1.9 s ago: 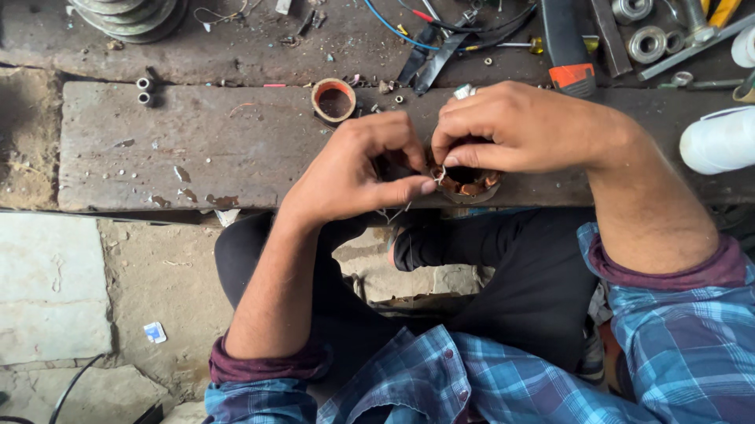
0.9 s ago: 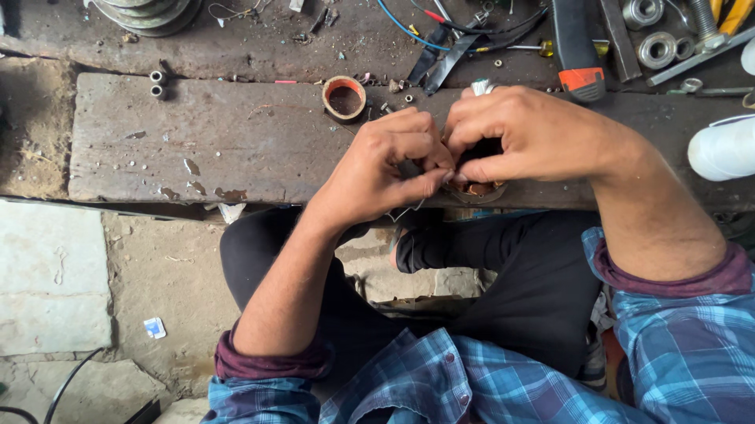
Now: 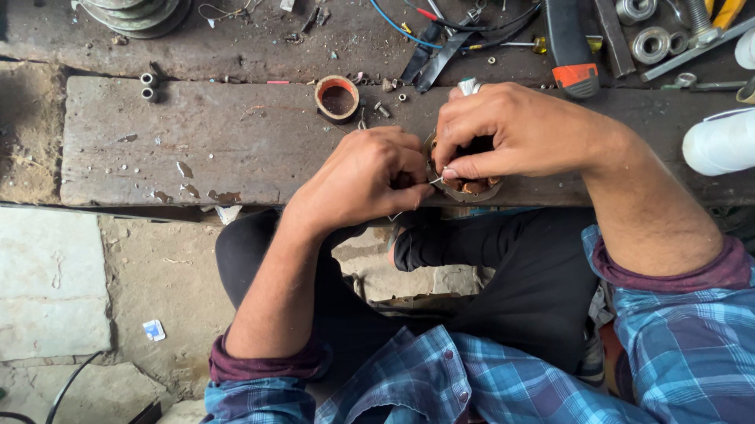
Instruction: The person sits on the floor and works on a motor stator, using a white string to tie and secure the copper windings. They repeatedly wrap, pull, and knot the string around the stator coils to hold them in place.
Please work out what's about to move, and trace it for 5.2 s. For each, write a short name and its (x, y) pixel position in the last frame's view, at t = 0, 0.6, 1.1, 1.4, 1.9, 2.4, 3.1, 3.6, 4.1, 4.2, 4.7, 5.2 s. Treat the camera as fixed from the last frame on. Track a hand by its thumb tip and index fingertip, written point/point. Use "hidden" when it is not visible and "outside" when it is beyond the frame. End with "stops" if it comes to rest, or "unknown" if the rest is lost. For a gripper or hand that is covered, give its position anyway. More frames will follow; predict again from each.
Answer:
white string: (429, 184) (428, 182) (424, 186) (417, 202) (429, 205) (421, 203) (415, 200) (412, 199) (405, 189) (405, 192) stops
left hand: (425, 197)/(414, 183) (416, 197)/(414, 186) (420, 198)/(412, 190) (414, 205)/(408, 195) (427, 198)/(422, 189) (427, 192)/(418, 184) (426, 185)/(415, 177) (418, 179)/(412, 167) (417, 174)/(419, 156) (418, 178)/(420, 159) (428, 180)/(429, 163) (422, 176)/(422, 164)
right hand: (452, 178)/(446, 171) (456, 173)/(453, 163) (458, 166)/(462, 158) (453, 167)/(457, 157) (472, 176)/(480, 161) (455, 171)/(454, 165) (449, 165)/(447, 167) (440, 148)/(439, 148) (445, 137)/(446, 121) (446, 139)/(446, 127) (443, 158)/(458, 138) (447, 164)/(456, 140)

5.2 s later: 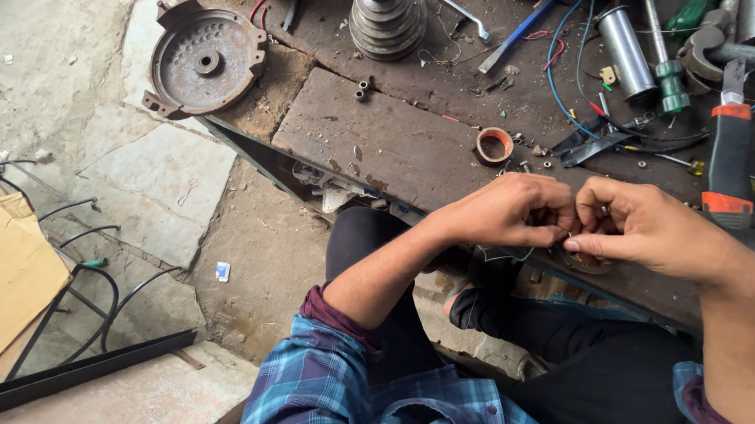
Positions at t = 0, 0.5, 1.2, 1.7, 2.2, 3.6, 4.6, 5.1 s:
left hand: (555, 238)/(558, 229) (549, 236)/(547, 223) (537, 241)/(535, 229) (550, 237)/(539, 233) (551, 248)/(548, 245) (553, 221)/(542, 212) (554, 245)/(546, 227) (559, 247)/(551, 229)
right hand: (571, 244)/(586, 230) (574, 241)/(577, 233) (584, 239)/(578, 237) (578, 240)/(579, 238) (582, 246)/(578, 242) (580, 251)/(571, 250) (577, 235)/(575, 224) (578, 235)/(575, 227)

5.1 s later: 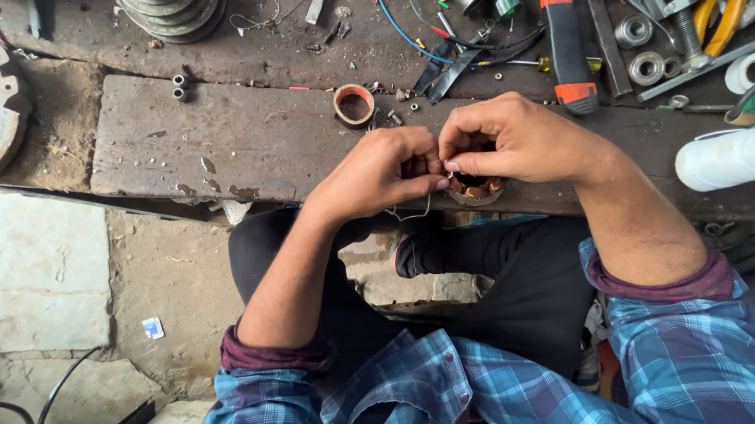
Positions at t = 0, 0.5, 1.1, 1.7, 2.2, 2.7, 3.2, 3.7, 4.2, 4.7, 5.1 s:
white string: (428, 203) (430, 201) (427, 199) (431, 198) (430, 196) (430, 196) (428, 195) (430, 193) (428, 194) (430, 197) (437, 187)
left hand: (440, 185)/(426, 169) (442, 188)/(431, 169) (439, 183)/(427, 169) (429, 186)/(433, 170) (431, 182)/(427, 169) (432, 183)/(425, 172) (430, 179)/(427, 169) (440, 173)/(442, 145) (450, 168)/(436, 160) (437, 171)/(424, 161) (428, 204)/(409, 190)
right hand: (453, 166)/(448, 158) (459, 167)/(451, 160) (459, 170)/(449, 160) (463, 174)/(448, 168) (462, 175)/(450, 166) (459, 174)/(447, 167) (464, 171)/(473, 159) (472, 137)/(462, 124) (470, 155)/(462, 147) (453, 177)/(454, 165) (454, 174)/(440, 165)

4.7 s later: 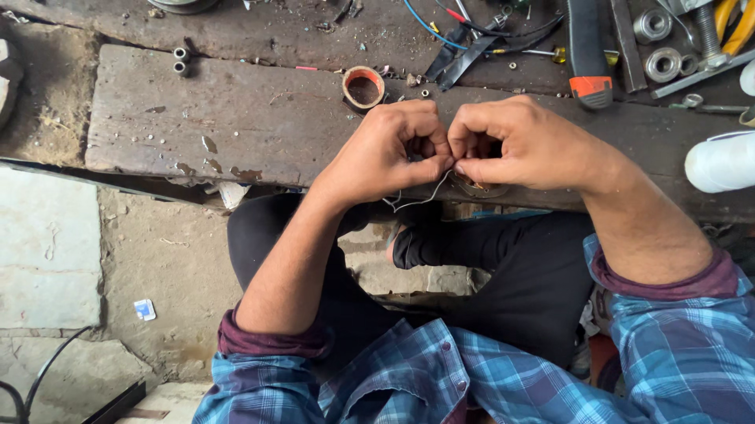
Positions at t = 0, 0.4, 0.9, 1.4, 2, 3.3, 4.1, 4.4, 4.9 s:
white string: (436, 188) (443, 179) (444, 175) (446, 173) (396, 205) (405, 180) (428, 182) (442, 171) (449, 171)
left hand: (444, 162)/(432, 151) (433, 196)/(414, 181) (437, 192)/(426, 182) (435, 193)/(427, 192) (437, 191)/(432, 187) (436, 164)/(429, 165) (449, 164)/(441, 162) (454, 135)/(445, 131) (442, 183)/(441, 166)
right hand: (461, 169)/(462, 156) (462, 166)/(448, 156) (466, 163)/(457, 159) (469, 160)/(458, 151) (472, 171)/(461, 171) (463, 166)/(457, 164) (462, 177)/(459, 174) (462, 182)/(460, 180) (467, 173)/(455, 170)

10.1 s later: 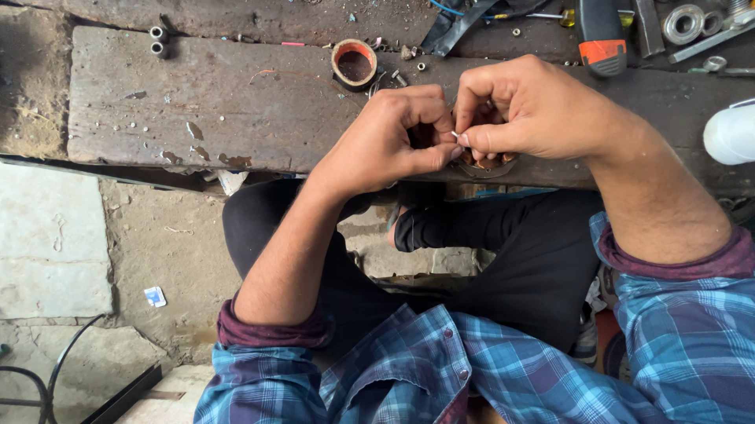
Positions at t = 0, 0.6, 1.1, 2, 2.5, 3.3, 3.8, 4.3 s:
white string: (454, 138) (452, 138) (457, 139) (450, 142) (453, 140) (430, 168) (427, 169) (431, 180)
left hand: (451, 152)/(438, 141) (448, 151)/(438, 134) (448, 152)/(434, 136) (451, 147)/(443, 134) (452, 147)/(442, 136) (452, 126)/(436, 126) (446, 128)/(431, 127) (440, 151)/(422, 149)
right hand: (467, 142)/(465, 136) (480, 134)/(468, 128) (473, 147)/(469, 134) (480, 131)/(472, 120) (472, 140)/(469, 127) (475, 136)/(467, 126) (476, 134)/(465, 125) (474, 144)/(466, 130)

